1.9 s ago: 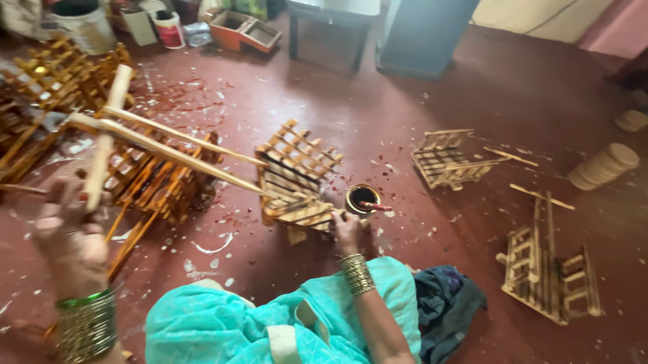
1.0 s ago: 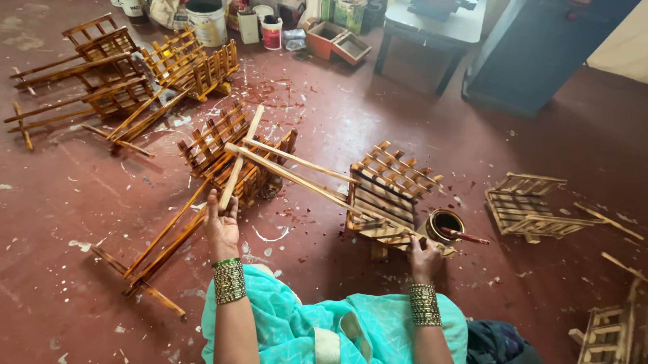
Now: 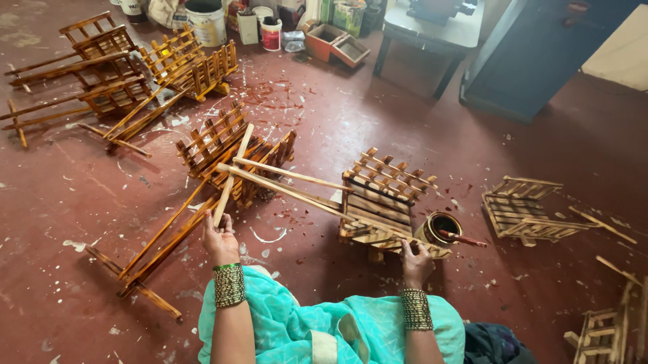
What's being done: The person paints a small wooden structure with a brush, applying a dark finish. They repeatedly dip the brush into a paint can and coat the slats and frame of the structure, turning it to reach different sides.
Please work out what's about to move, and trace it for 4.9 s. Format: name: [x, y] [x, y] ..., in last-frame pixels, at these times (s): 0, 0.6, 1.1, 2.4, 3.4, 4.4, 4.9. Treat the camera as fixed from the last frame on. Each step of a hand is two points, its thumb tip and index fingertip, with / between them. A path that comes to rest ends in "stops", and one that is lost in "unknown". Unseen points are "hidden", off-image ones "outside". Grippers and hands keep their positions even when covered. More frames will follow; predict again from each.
red-handled paintbrush: [463, 239] [463, 239] [467, 228] [484, 223] [509, 244] [506, 256] [502, 259]
left hand: [198, 202]/[206, 198] [195, 202]/[193, 205] [194, 205]/[189, 204] [194, 210]/[187, 210] [194, 208]/[187, 206] [196, 207]/[189, 206] [200, 208]/[196, 205]
right hand: [402, 232]/[410, 240] [448, 262]/[466, 258] [447, 228]/[456, 227] [469, 238]/[475, 240] [515, 269]/[512, 276] [520, 281]/[510, 285] [521, 275]/[513, 281]

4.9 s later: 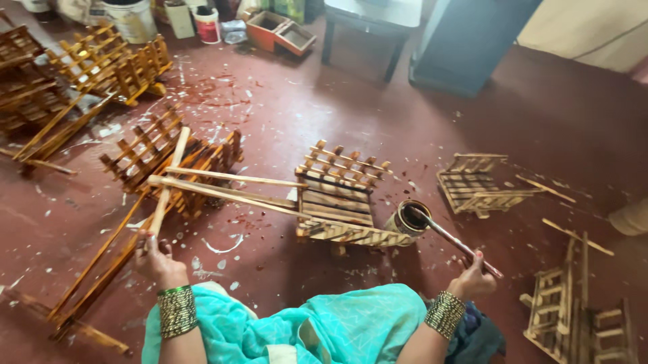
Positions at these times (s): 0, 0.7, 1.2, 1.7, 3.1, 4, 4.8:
red-handled paintbrush: [456, 242] [457, 241] [454, 239] [458, 235] [377, 176] [360, 172] [355, 155]
left hand: [145, 227]/[139, 223] [147, 228]/[141, 226] [147, 228]/[140, 226] [141, 227]/[134, 225] [154, 229]/[149, 226] [158, 229]/[151, 228] [160, 230]/[152, 229]
right hand: [481, 247]/[475, 253] [479, 246]/[474, 254] [473, 243]/[467, 252] [474, 244]/[478, 243] [392, 193]/[398, 185] [370, 183]/[376, 177] [370, 165]/[366, 157]

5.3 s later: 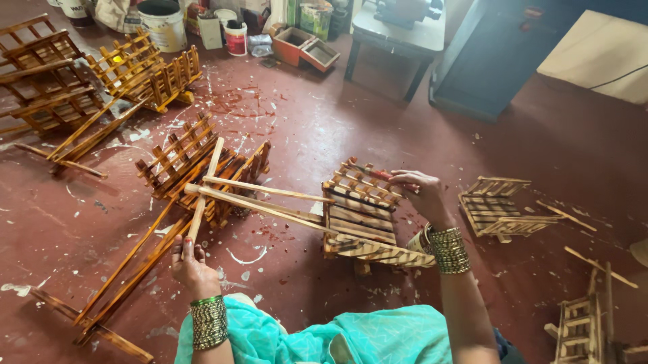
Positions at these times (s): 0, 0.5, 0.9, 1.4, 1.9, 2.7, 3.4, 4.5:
red-handled paintbrush: [382, 175] [377, 180] [385, 178] [396, 191] [348, 195] [343, 194] [355, 194] [352, 186]
right hand: [395, 186]/[392, 176] [392, 189]/[396, 180] [394, 189]/[399, 180] [405, 199]/[410, 190] [354, 211]/[353, 201] [355, 223]/[347, 209] [364, 222]/[355, 205] [363, 215]/[355, 204]

